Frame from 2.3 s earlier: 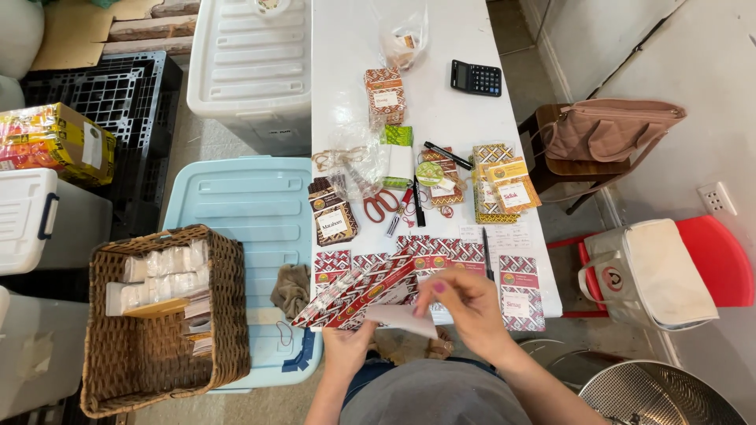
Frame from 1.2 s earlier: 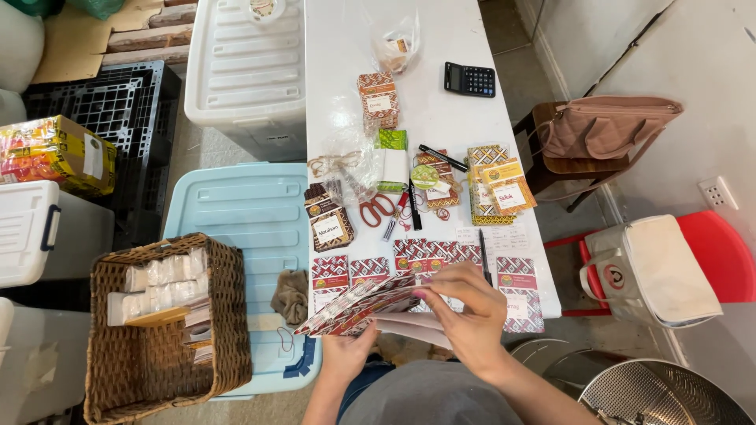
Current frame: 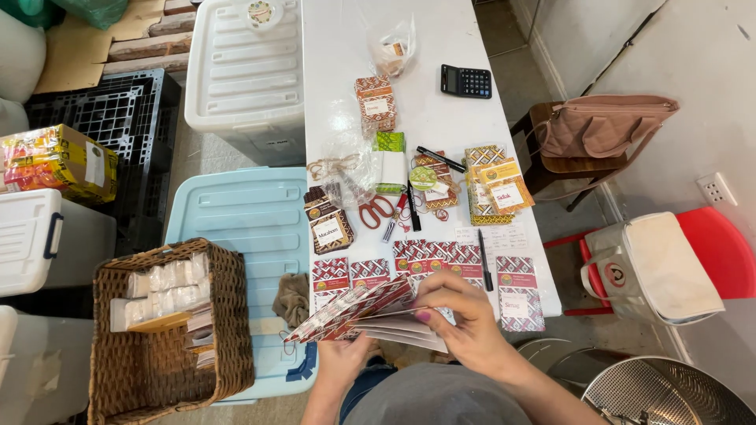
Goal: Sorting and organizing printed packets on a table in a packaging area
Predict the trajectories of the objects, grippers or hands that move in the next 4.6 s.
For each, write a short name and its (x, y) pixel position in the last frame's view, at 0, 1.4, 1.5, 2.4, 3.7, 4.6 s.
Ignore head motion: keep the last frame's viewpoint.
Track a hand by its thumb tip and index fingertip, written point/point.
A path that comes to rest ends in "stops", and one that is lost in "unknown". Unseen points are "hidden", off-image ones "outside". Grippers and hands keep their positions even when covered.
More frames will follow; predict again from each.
left hand: (371, 324)/(370, 312) (381, 331)/(374, 316) (380, 328)/(373, 310) (388, 331)/(382, 310) (377, 328)/(371, 305) (375, 324)/(365, 298)
right hand: (417, 313)/(412, 311) (409, 305)/(406, 300) (407, 301)/(409, 296) (403, 310)/(425, 311) (416, 304)/(417, 297) (436, 292)/(419, 275)

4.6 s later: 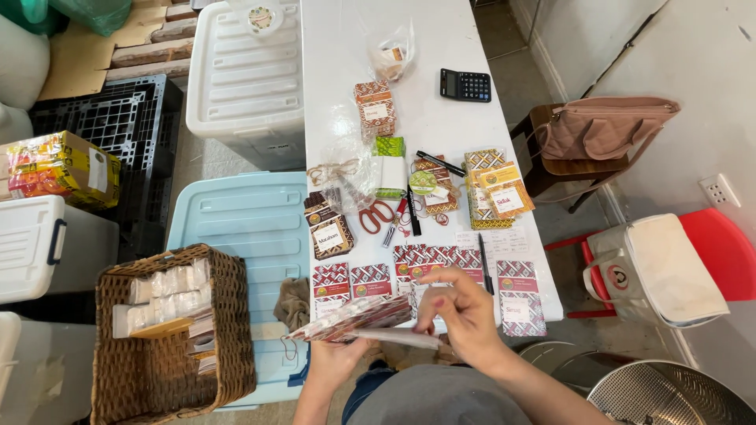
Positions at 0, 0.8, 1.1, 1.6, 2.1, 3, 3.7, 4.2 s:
fanned stack of red patterned packets: (358, 319) (365, 323) (365, 323) (362, 324) (361, 323) (374, 308) (332, 319) (338, 338)
left hand: (375, 331)/(365, 305) (385, 329)/(375, 305) (385, 331)/(375, 307) (383, 332)/(371, 310) (380, 334)/(369, 312) (390, 325)/(387, 314) (335, 325)/(338, 316) (350, 348)/(357, 337)
right hand: (436, 300)/(419, 282) (409, 305)/(406, 301) (411, 309)/(418, 304) (413, 317)/(420, 321) (405, 329)/(416, 288) (399, 303)/(398, 276) (372, 326)/(369, 312) (380, 345)/(363, 311)

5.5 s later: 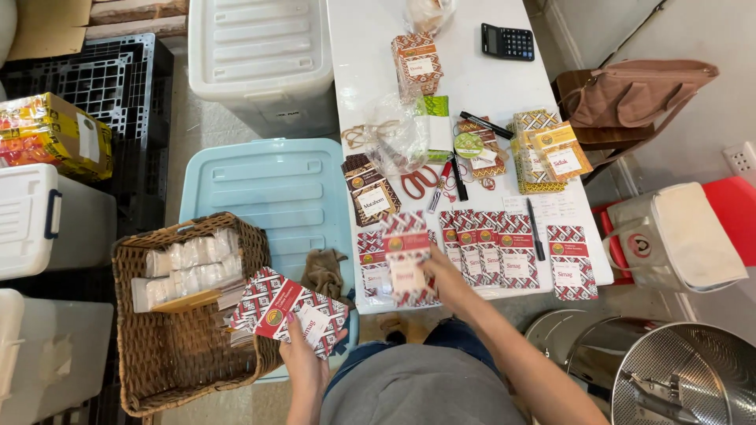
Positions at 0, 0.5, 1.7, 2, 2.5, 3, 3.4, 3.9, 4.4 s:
fanned stack of red patterned packets: (287, 312) (299, 324) (362, 278) (371, 287) (371, 287) (362, 294) (353, 295) (359, 302) (354, 304)
small bunch of red patterned packets: (406, 256) (367, 202) (375, 200) stops
left hand: (292, 315)/(297, 305) (303, 330)/(309, 319) (366, 299)/(377, 282) (381, 311)/(384, 282) (387, 304)/(387, 287) (381, 306)/(385, 293) (378, 310)/(378, 294) (384, 320)/(385, 306) (382, 319)/(377, 302)
right hand: (418, 263)/(412, 243) (388, 196)/(374, 189) (381, 268)/(378, 266) (397, 278)/(403, 283) (404, 270)/(424, 283) (404, 286)/(410, 265) (430, 289)/(395, 298) (402, 297)/(407, 292) (409, 296)/(413, 292)

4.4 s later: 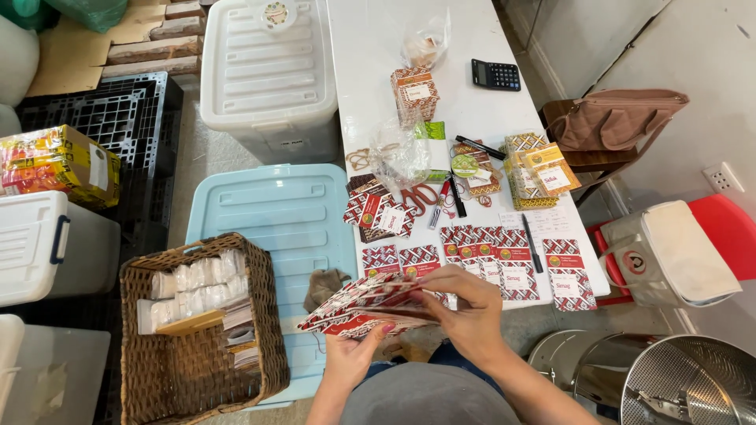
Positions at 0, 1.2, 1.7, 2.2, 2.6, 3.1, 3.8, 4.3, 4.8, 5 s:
fanned stack of red patterned packets: (363, 306) (365, 300) (356, 296) (361, 299) (361, 295) (354, 295) (365, 293) (365, 290) stops
left hand: (389, 323)/(384, 307) (385, 319)/(383, 306) (384, 316)/(383, 310) (385, 319)/(383, 307) (381, 316)/(370, 289) (376, 309)/(358, 282) (387, 312)/(382, 297) (389, 305)/(375, 288) (383, 300)/(374, 284) (384, 300)/(378, 294)
right hand: (415, 293)/(419, 288) (414, 292)/(420, 278) (441, 299)/(409, 313) (418, 288)/(412, 288) (435, 294)/(420, 283) (432, 299)/(415, 297) (420, 282)/(419, 272) (419, 281)/(436, 282) (420, 277)/(413, 260) (418, 283)/(411, 268)

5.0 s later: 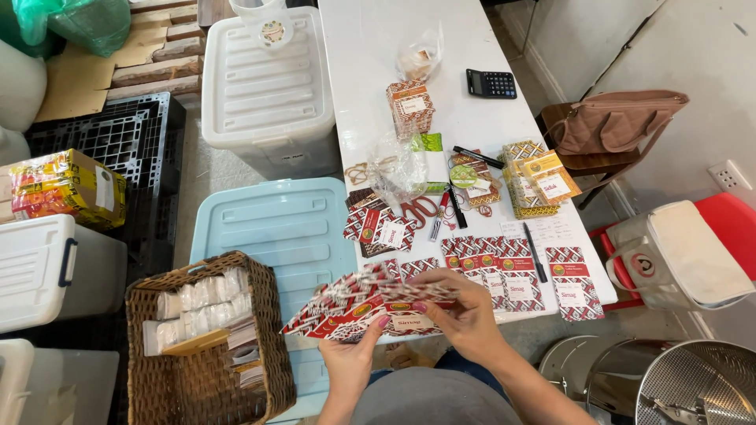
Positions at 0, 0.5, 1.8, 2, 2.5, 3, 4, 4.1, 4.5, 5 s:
fanned stack of red patterned packets: (360, 308) (357, 300) (361, 301) (359, 300) (357, 298) (344, 298) (347, 298) (342, 297) (353, 300) (365, 313)
left hand: (385, 318)/(380, 312) (386, 314)/(373, 301) (379, 318)/(377, 315) (381, 314)/(366, 302) (372, 322)/(357, 310) (357, 306)/(337, 291) (375, 312)/(356, 297) (369, 313)/(348, 298) (362, 309)/(359, 299) (378, 327)/(378, 323)
right hand: (418, 303)/(410, 287) (419, 296)/(419, 283) (428, 292)/(461, 292) (425, 297)/(461, 301) (424, 291)/(419, 277) (433, 287)/(436, 269) (418, 298)/(410, 285) (427, 293)/(439, 287) (421, 294)/(431, 286) (406, 322)/(418, 276)

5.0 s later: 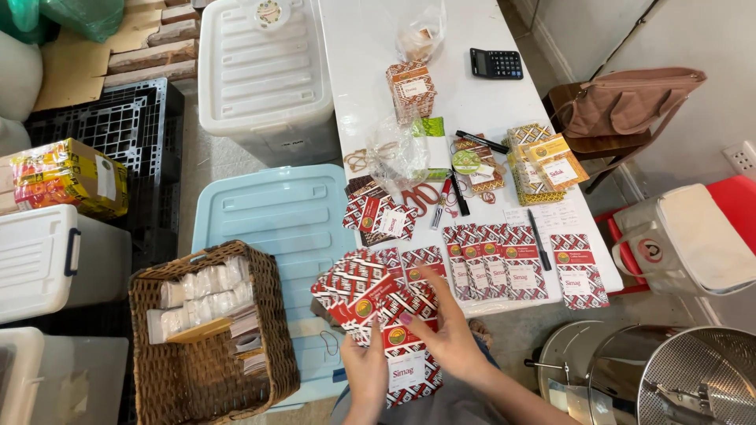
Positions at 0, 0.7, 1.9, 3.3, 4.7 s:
fanned stack of red patterned packets: (364, 305) (323, 302) (320, 305) (355, 257) (373, 274)
small bunch of red patterned packets: (405, 348) (406, 241) (392, 220) (381, 225) hidden
left hand: (377, 318)/(377, 314) (333, 307)/(326, 300) (331, 312)/(325, 309) (361, 267)/(359, 271) (374, 275)/(375, 271)
right hand: (404, 315)/(417, 267) (415, 229)/(421, 209) (400, 198)/(405, 185) (392, 229)/(389, 191) (397, 247)/(401, 249)

